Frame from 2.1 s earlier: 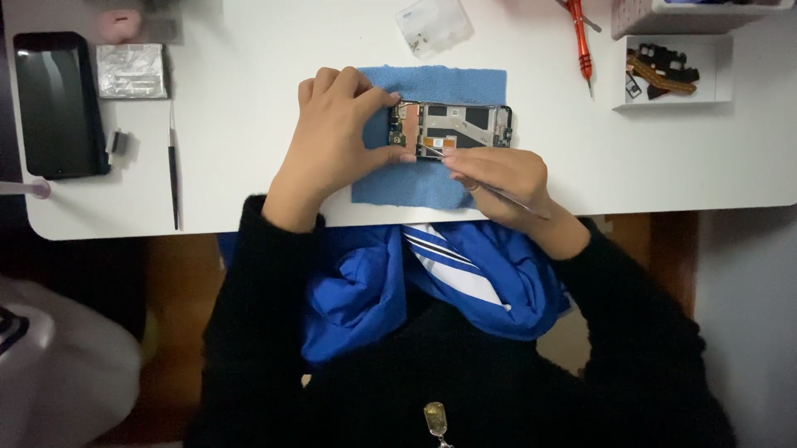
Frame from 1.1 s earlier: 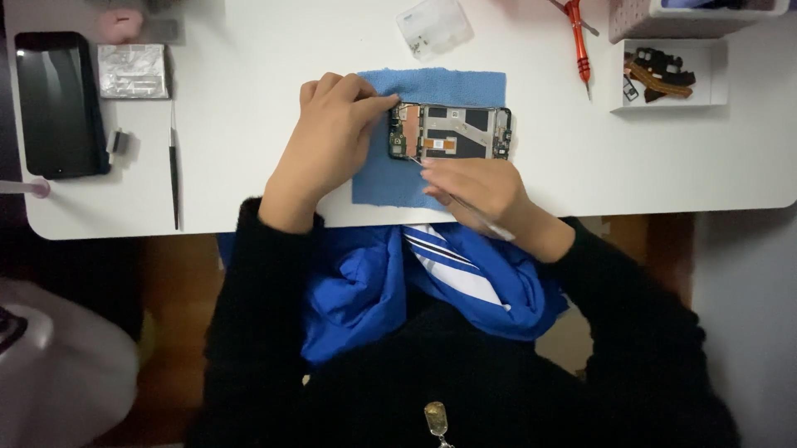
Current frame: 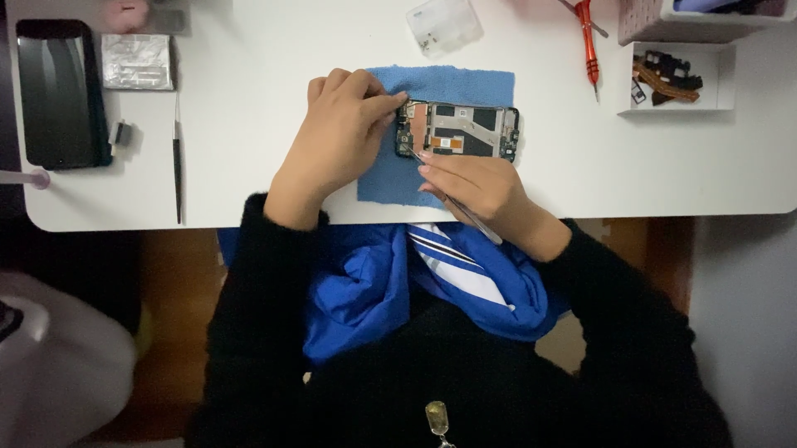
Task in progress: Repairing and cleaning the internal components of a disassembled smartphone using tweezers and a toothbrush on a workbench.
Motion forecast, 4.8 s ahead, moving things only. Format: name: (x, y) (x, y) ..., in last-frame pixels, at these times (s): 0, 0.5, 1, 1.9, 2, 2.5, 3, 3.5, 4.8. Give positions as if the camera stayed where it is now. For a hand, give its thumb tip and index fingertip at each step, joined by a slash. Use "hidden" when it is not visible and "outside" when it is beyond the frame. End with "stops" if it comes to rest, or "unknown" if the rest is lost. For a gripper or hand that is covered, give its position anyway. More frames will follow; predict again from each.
silver metal tweezers: (457, 203) (459, 202) (455, 212) (456, 207) (456, 207) (469, 205) (524, 182) (541, 154) (573, 147)
motherboard with copper foil: (416, 128) (416, 128) (416, 128) (417, 128) (417, 128) (420, 128) (431, 132) (431, 131) (435, 159)
left hand: (388, 113)/(404, 95) (388, 111)/(404, 94) (396, 111)/(399, 105) (412, 156)/(406, 95) (413, 155)/(407, 95) (409, 155)/(419, 118) (421, 159)/(417, 125) (439, 167)/(411, 95) (422, 194)/(434, 120)
right hand: (419, 185)/(423, 172) (421, 186)/(423, 171) (422, 189)/(420, 175) (424, 186)/(424, 173) (426, 188)/(424, 176) (442, 193)/(437, 179) (482, 164)/(482, 149) (516, 139)/(506, 128) (553, 126)/(532, 117)

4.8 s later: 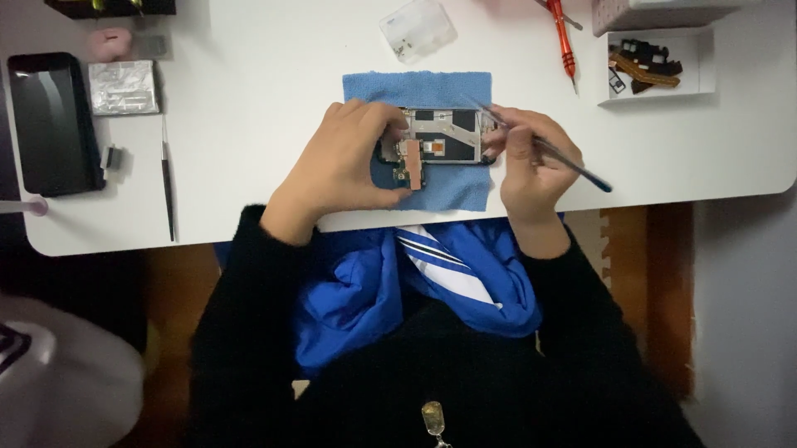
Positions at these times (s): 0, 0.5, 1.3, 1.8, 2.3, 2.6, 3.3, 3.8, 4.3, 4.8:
silver metal tweezers: (542, 143) (578, 197) (566, 209) (559, 202) (559, 203) (558, 203) (560, 204) (569, 204) (555, 196) (532, 190)
motherboard with copper foil: (410, 164) (416, 168) (422, 184) stops
small circuit board with thin wire: (491, 137) (491, 137) (491, 137) (491, 137) (494, 145) (494, 145) (498, 147) (503, 147) (504, 145) (510, 139)
left hand: (402, 198)/(406, 126) (406, 203)/(416, 134) (413, 144)/(426, 120) (470, 134)/(484, 132) (477, 129)/(478, 130) (481, 122)/(485, 126) (481, 152)/(480, 133) (489, 151)/(486, 142) (492, 147)/(490, 139) (492, 150)/(500, 136)
right hand: (520, 124)/(501, 116) (548, 165)/(537, 172) (535, 181)/(530, 182) (536, 178)/(529, 179) (535, 177)/(530, 180) (539, 183)/(532, 177) (538, 179)/(530, 180) (546, 182)/(537, 180) (527, 154)/(533, 147) (512, 145)/(507, 161)

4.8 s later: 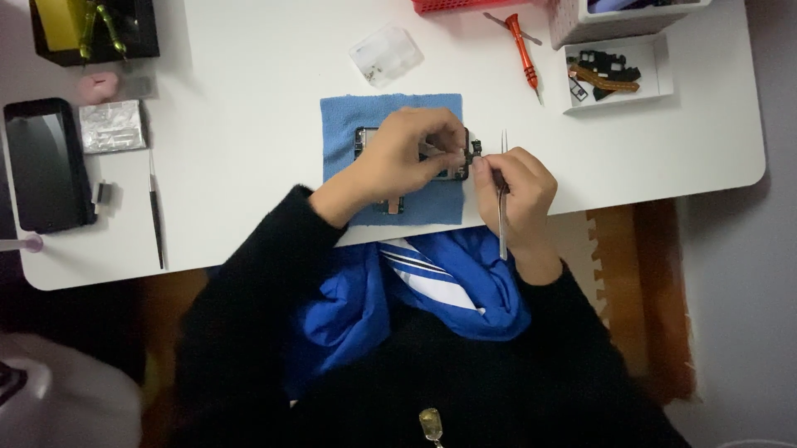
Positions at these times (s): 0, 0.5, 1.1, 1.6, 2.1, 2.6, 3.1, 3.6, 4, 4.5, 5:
silver metal tweezers: (503, 197) (512, 197) (624, 180) (724, 122) (718, 112) (650, 129) (417, 211) (506, 171) (654, 110) (628, 107) (627, 170)
motherboard with copper foil: (391, 202) (391, 202) (391, 202) (391, 202) (391, 202) (391, 202) (387, 190) (449, 165) (609, 84) (597, 82) (593, 86)
small circuit board with thin wire: (474, 149) (486, 151) (612, 111) (713, 43) (704, 54) (637, 82) stops
left hand: (462, 161)/(466, 148) (455, 148)/(458, 134) (445, 141)/(442, 116) (447, 141)/(443, 119) (443, 124)/(440, 108) (387, 65)/(388, 59) (377, 61)/(379, 55) (379, 64)/(378, 55) (400, 108)/(401, 104) (382, 188)/(376, 125) (382, 192)/(370, 130)
right hand: (480, 155)/(477, 170) (490, 156)/(486, 173) (613, 120)/(602, 137) (720, 52)/(691, 63) (710, 62)/(688, 71) (659, 71)/(640, 88) (386, 219)/(398, 165) (477, 153)/(472, 158) (648, 70)/(641, 96) (631, 69)/(626, 86) (663, 136)/(638, 106)

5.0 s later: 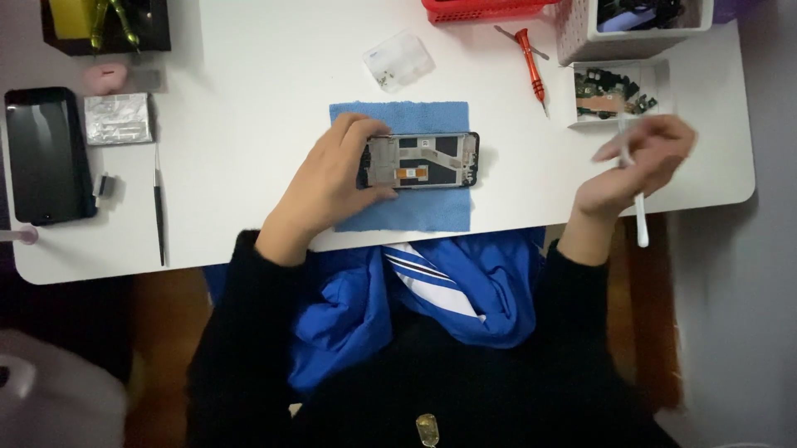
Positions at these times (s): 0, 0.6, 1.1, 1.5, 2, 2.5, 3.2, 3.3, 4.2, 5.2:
silver metal tweezers: (633, 184) (549, 163) (521, 166) (489, 170) (482, 167) (484, 160) (506, 133) (509, 130) (502, 137) (530, 112)
opened smartphone frame: (421, 161) (421, 156) (418, 155) (414, 158) (401, 157) stops
left hand: (392, 195)/(384, 134) (386, 195)/(384, 108) (385, 188)/(385, 114) (381, 191)/(377, 110) (367, 188)/(361, 118) (363, 197)/(356, 113) (376, 229)/(345, 133) (376, 229)/(344, 132) (382, 91)/(379, 99) (342, 58)/(346, 49)
right hand: (669, 152)/(644, 123) (522, 156)/(514, 144) (501, 154)/(504, 130) (453, 187)/(472, 180) (435, 210)/(471, 172) (438, 209)/(473, 165) (501, 143)/(489, 128) (510, 143)/(490, 122) (527, 131)/(518, 109) (536, 130)/(522, 118)

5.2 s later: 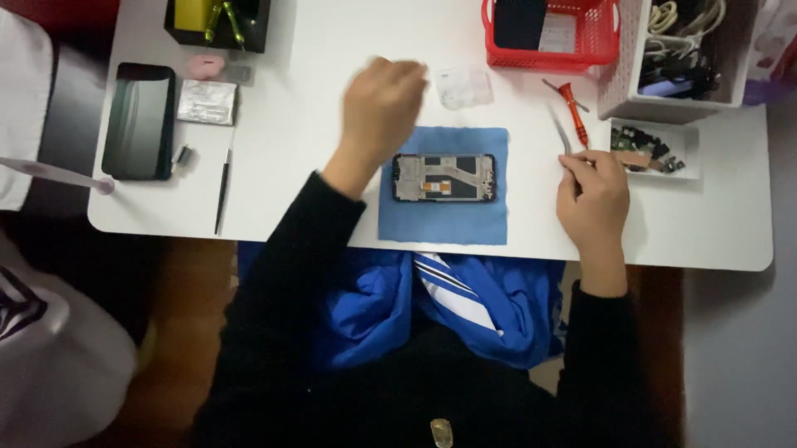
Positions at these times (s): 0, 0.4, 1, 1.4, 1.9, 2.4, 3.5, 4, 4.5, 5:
pink and white toothbrush: (37, 169) (148, 180) (308, 195) (410, 205) (504, 206) (507, 208) (481, 194) (485, 191) (484, 191) (520, 197)
left hand: (415, 78)/(420, 71) (52, 141)/(41, 138) (33, 243)/(51, 215) (403, 203)/(408, 199) (426, 205)/(405, 139) (427, 206)/(403, 140) (413, 202)/(383, 129) stops
right hand: (571, 169)/(560, 156) (571, 166)/(562, 152) (571, 166)/(572, 140) (438, 252)/(448, 211) (509, 235)/(505, 210) (508, 232)/(509, 211) (489, 210)/(488, 197) (493, 208)/(492, 197) (491, 208)/(491, 198) (520, 218)/(521, 210)

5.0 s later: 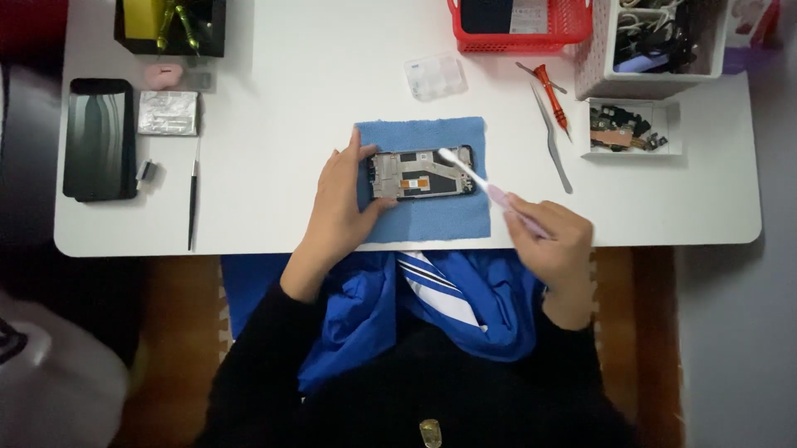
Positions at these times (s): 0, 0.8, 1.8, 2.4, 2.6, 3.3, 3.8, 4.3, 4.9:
pink and white toothbrush: (494, 193) (489, 191) (488, 193) (495, 186) (495, 186) (493, 190) (494, 191) (495, 194) (544, 173)
left hand: (390, 202)/(354, 130) (392, 201)/(361, 133) (392, 202)/(365, 136) stops
right hand: (501, 211)/(502, 203) (499, 204)/(502, 199) (502, 203)/(503, 196) (508, 197)/(509, 190) (507, 196)/(509, 190) (508, 199)/(510, 193) (509, 200)/(512, 194) (514, 204)/(518, 198) (560, 198)/(568, 187)

